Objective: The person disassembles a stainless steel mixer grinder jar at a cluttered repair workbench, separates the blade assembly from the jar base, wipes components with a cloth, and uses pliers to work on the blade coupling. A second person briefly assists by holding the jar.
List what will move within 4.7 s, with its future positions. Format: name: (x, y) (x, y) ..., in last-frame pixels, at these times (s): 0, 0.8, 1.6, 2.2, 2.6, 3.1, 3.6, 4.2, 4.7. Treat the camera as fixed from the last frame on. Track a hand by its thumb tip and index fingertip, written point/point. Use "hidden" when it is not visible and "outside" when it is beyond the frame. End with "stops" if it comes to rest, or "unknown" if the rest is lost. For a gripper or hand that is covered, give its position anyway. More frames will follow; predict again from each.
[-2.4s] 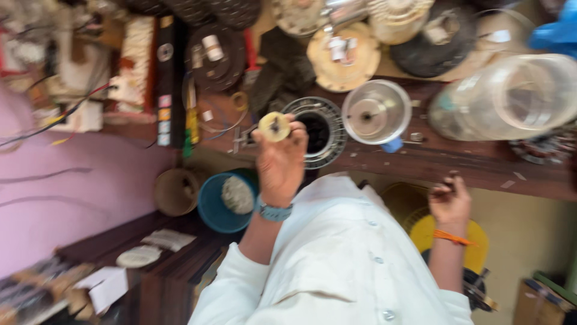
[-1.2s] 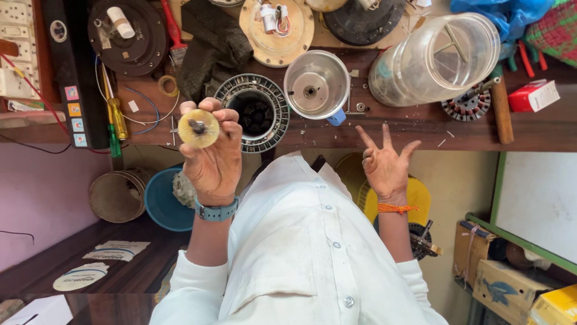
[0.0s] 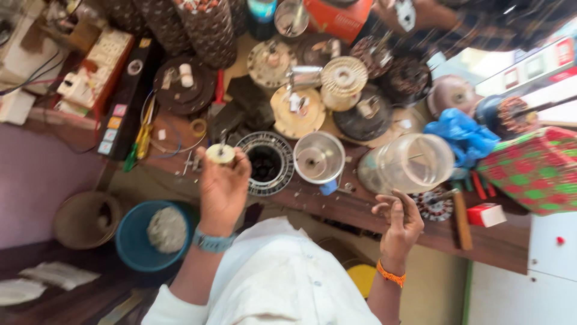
yellowish round plastic coupler: (220, 154) (135, 191) (216, 161) (321, 155) (313, 163) (309, 173) (303, 177) (309, 168) (411, 188)
short metal blade shaft: (223, 143) (133, 182) (218, 154) (328, 147) (320, 156) (315, 167) (309, 174) (321, 168) hidden
pink-handled pliers: hidden (414, 32) (503, 206) (435, 247) (450, 266) (360, 195) (332, 183) (344, 184) (412, 214)
left hand: (198, 153)/(221, 149) (115, 200)/(135, 179) (199, 162)/(218, 153) (306, 142)/(325, 148) (300, 149)/(320, 158) (296, 157)/(314, 170) (290, 163)/(308, 174) (277, 150)/(293, 156) (228, 118)/(228, 106)
right hand: (398, 202)/(392, 192) (412, 30)/(433, 14) (547, 206)/(532, 204) (466, 245)/(461, 226) (453, 269)/(456, 240) (348, 218)/(347, 192) (336, 195)/(348, 165) (340, 190)/(347, 183) (382, 216)/(382, 221)

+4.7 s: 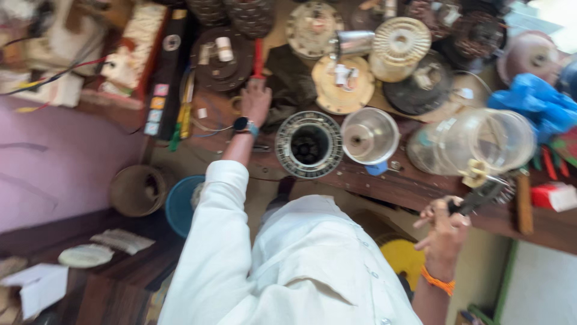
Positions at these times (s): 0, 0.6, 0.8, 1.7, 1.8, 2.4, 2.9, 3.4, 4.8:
yellowish round plastic coupler: (475, 172) hidden hidden (336, 127) (334, 130) (367, 145) hidden hidden hidden
short metal blade shaft: hidden hidden hidden (347, 128) (345, 132) (378, 148) (373, 138) (368, 128) hidden
pink-handled pliers: (473, 200) (408, 177) (403, 172) (373, 143) (373, 145) (400, 161) (378, 161) (377, 147) (354, 155)
dark olive cloth: (288, 83) (391, 141) (382, 138) (349, 150) (347, 150) (352, 150) (375, 148) (362, 122) (352, 139)
left hand: (267, 93)/(268, 81) (355, 118)/(375, 103) (350, 124)/(371, 115) (311, 112)/(347, 113) (312, 113)/(349, 115) (347, 163)/(345, 123) (358, 146)/(361, 117) (370, 136)/(363, 88) (350, 129)/(339, 121)
right hand: (437, 200)/(437, 206) (395, 165)/(397, 154) (386, 155)/(404, 140) (383, 157)/(385, 137) (384, 159)/(388, 141) (398, 162)/(405, 154) (371, 162)/(389, 153) (377, 156)/(386, 149) (356, 170)/(362, 152)

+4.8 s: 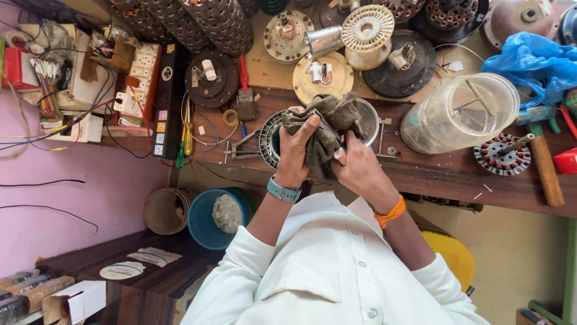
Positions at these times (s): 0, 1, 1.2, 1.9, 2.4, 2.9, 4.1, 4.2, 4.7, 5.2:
yellowish round plastic coupler: hidden hidden hidden hidden hidden hidden hidden hidden (334, 72) (321, 83)
short metal blade shaft: hidden (328, 153) (323, 144) (316, 128) (310, 117) (315, 121) hidden hidden (350, 73) (336, 82)
pink-handled pliers: (334, 144) (371, 143) (360, 137) (353, 146) (344, 121) (352, 129) (329, 116) (326, 118) (360, 103) (352, 112)
dark olive cloth: (323, 128) (322, 185) (324, 180) (317, 157) (306, 149) (312, 148) (309, 111) (298, 69) (255, 101) (284, 98)
left hand: (317, 118)/(309, 113) (328, 129)/(339, 129) (325, 133)/(327, 127) (317, 109)/(326, 116) (296, 91)/(304, 110) (308, 102)/(319, 122) (300, 78)/(303, 76) (280, 87)/(291, 82) (225, 64)/(239, 73) (248, 49)/(277, 69)
right hand: (338, 159)/(341, 140) (374, 131)/(386, 112) (374, 130)/(374, 116) (350, 148)/(351, 136) (353, 127)/(368, 91) (363, 132)/(372, 116) (323, 135)/(326, 124) (325, 133)/(328, 123) (341, 132)/(343, 127) (345, 138)/(352, 129)

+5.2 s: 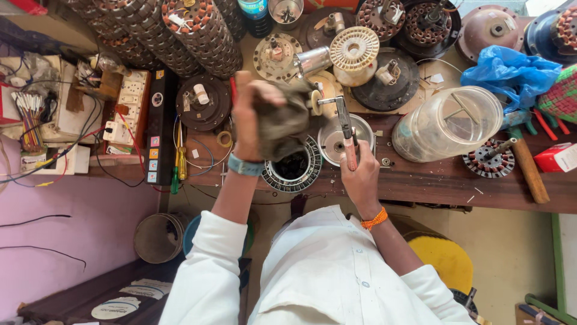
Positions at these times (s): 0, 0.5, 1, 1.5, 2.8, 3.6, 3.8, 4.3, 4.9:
yellowish round plastic coupler: (316, 102) (313, 110) (316, 113) (307, 120) (310, 126) (314, 125) (312, 126) (308, 131) (302, 137)
short metal blade shaft: (330, 100) (329, 108) (329, 112) (322, 118) (328, 123) (331, 122) (329, 123) (324, 127) (320, 132)
pink-handled pliers: (347, 128) (346, 135) (347, 137) (344, 142) (345, 146) (348, 145) (347, 146) (343, 149) (338, 153)
dark olive cloth: (282, 119) (286, 135) (287, 137) (303, 160) (313, 170) (306, 178) (311, 175) (307, 182) (304, 187)
left hand: (244, 75)/(274, 92) (247, 91)/(271, 99) (260, 102)/(277, 113) (292, 108)/(315, 112) (302, 137)/(310, 114) (301, 124)/(314, 117) (307, 131)/(312, 110) (298, 136)/(308, 118) (296, 136)/(309, 125)
right hand: (343, 153)/(349, 144) (343, 158)/(348, 148) (344, 159)/(350, 147) (343, 160)/(349, 145) (342, 166)/(348, 152) (344, 167)/(349, 151) (344, 166)/(350, 150) (341, 168)/(347, 153) (337, 172)/(343, 157)

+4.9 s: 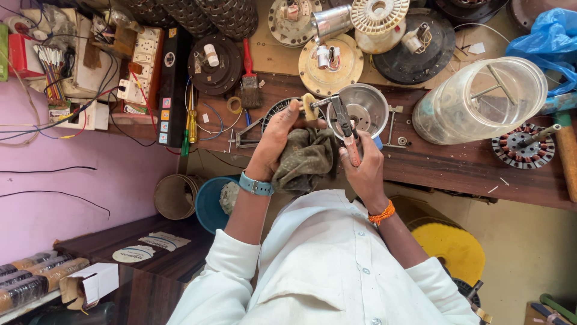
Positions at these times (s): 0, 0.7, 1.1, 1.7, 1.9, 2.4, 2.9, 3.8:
yellowish round plastic coupler: (308, 107) (315, 124) (249, 117) (223, 134) (213, 138) (219, 140) (288, 135) (401, 151)
short metal blade shaft: (324, 102) (325, 104) (421, 131) (398, 136) (407, 120) stops
pink-handled pliers: (345, 127) (346, 129) (423, 163) (401, 168) (395, 168) (451, 182) (434, 157) (434, 157)
dark olive cloth: (305, 160) (306, 164) (274, 160) (253, 167) (245, 171) (251, 175) (302, 182) (304, 159)
left hand: (298, 104)/(317, 94) (284, 104)/(314, 96) (221, 120)/(247, 102) (202, 135)/(216, 113) (191, 142)/(208, 120) (193, 146)/(212, 122) (260, 132)/(289, 114) (280, 115)/(294, 99)
right hand: (343, 148)/(351, 132) (342, 149)/(350, 133) (397, 185)/(403, 177) (391, 185)/(391, 178) (394, 190)/(400, 167) (433, 185)/(456, 175) (397, 166)/(390, 158) (398, 160)/(406, 146)

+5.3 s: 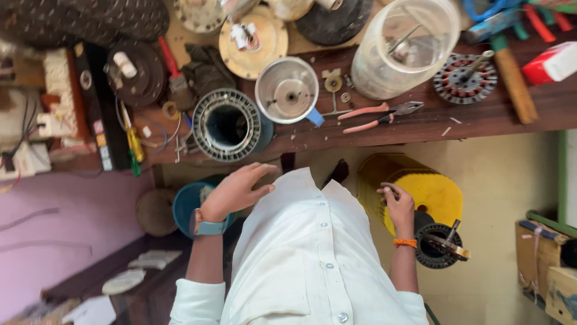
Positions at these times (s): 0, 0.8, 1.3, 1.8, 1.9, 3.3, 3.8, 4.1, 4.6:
left hand: (270, 187)/(272, 167) (265, 274)/(259, 276) outside outside outside outside outside outside outside
right hand: (387, 187)/(383, 183) (341, 164)/(339, 164) (286, 202)/(283, 199) (273, 252)/(273, 249) (285, 259)/(285, 257) outside outside outside (328, 322)/(328, 315)

